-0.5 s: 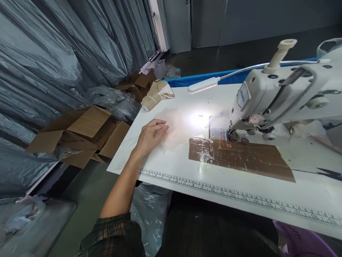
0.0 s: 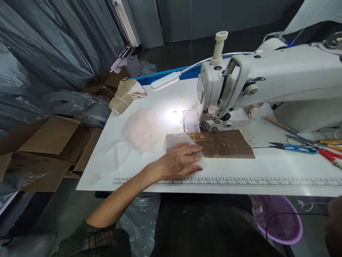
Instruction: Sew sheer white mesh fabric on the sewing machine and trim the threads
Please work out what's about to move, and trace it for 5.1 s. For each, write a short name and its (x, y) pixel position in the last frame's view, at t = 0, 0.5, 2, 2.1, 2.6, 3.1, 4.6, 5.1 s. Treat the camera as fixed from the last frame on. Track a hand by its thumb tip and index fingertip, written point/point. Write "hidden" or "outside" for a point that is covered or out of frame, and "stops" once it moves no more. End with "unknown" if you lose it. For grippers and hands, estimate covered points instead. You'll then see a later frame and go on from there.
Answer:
sheer white mesh piece: (183, 148) (186, 151) (192, 146) (192, 145) (190, 144) (189, 145) (203, 144) (197, 147)
left hand: (198, 165)/(201, 158) (174, 133)/(174, 134) (183, 135)/(180, 136) (182, 133)/(178, 133) (185, 134)/(183, 132) (183, 132)/(180, 131) (201, 145)/(202, 138) (199, 141)/(202, 135)

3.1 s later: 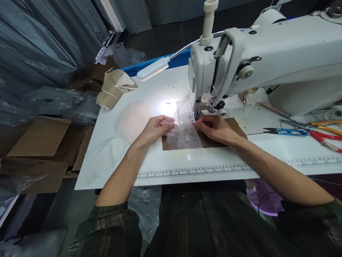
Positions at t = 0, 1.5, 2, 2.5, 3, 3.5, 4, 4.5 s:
sheer white mesh piece: (184, 137) (198, 135) (192, 138) (195, 135) (197, 135) (196, 136) (195, 136) (191, 137)
left hand: (176, 124)/(174, 123) (196, 137)/(197, 129) (194, 132)/(197, 127) (195, 133)/(195, 134) (194, 134)/(195, 136) (193, 136)/(195, 137) (194, 136)/(194, 137) (191, 128)/(191, 128)
right hand: (193, 124)/(196, 130) (203, 133)/(204, 133) (199, 136)/(194, 134) (205, 129)/(196, 126) (204, 132)/(195, 128) (208, 129)/(198, 125) (207, 135)/(197, 133) (205, 138)/(196, 136)

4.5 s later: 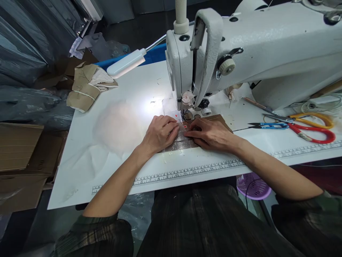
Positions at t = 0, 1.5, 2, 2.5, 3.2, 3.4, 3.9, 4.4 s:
left hand: (178, 129)/(179, 128) (180, 126)/(183, 119) (180, 126)/(183, 120) (180, 127)/(184, 120) (180, 135)/(183, 133) (181, 136)/(183, 135) stops
right hand: (193, 138)/(184, 136) (193, 132)/(185, 128) (193, 133)/(186, 130) (192, 133)/(185, 130) (193, 132)/(184, 128) (193, 132)/(183, 127) (193, 132)/(184, 128) (191, 131)/(183, 124)

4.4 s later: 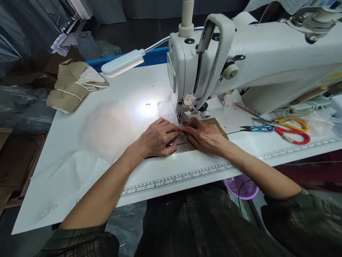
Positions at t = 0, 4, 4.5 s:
left hand: (177, 142)/(180, 137) (176, 146)/(177, 138) (164, 133)/(163, 133)

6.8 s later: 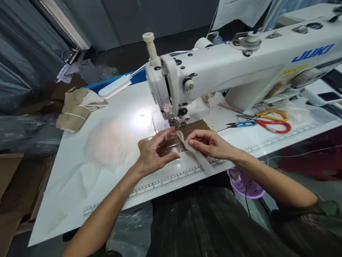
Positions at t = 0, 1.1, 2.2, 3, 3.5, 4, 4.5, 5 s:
sheer white mesh piece: (193, 151) (169, 156) (166, 157) (167, 158) (167, 158) (167, 158) (166, 156) (167, 154)
left hand: (181, 157)/(176, 129) (171, 146)/(165, 137) (170, 146)/(165, 137) (170, 147)/(166, 138) (170, 147)/(166, 137) (171, 147)/(166, 137) (169, 145)/(164, 137) (167, 143)/(162, 136)
right hand: (188, 144)/(187, 147) (173, 148)/(170, 147) (173, 148)/(174, 149) (174, 147)/(176, 149) (173, 147)/(173, 148) (175, 146)/(177, 149) (170, 145)/(171, 144) (173, 141)/(176, 143)

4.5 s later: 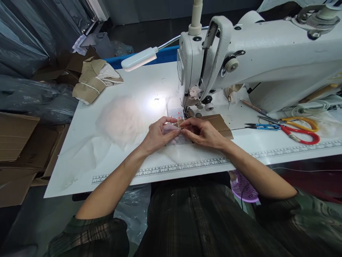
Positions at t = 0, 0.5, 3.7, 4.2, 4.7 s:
sheer white mesh piece: (177, 143) (179, 141) (218, 121) stops
left hand: (182, 132)/(177, 124) (181, 131)/(175, 123) (160, 126)/(159, 125) (173, 132)/(167, 129) (163, 116)/(161, 120)

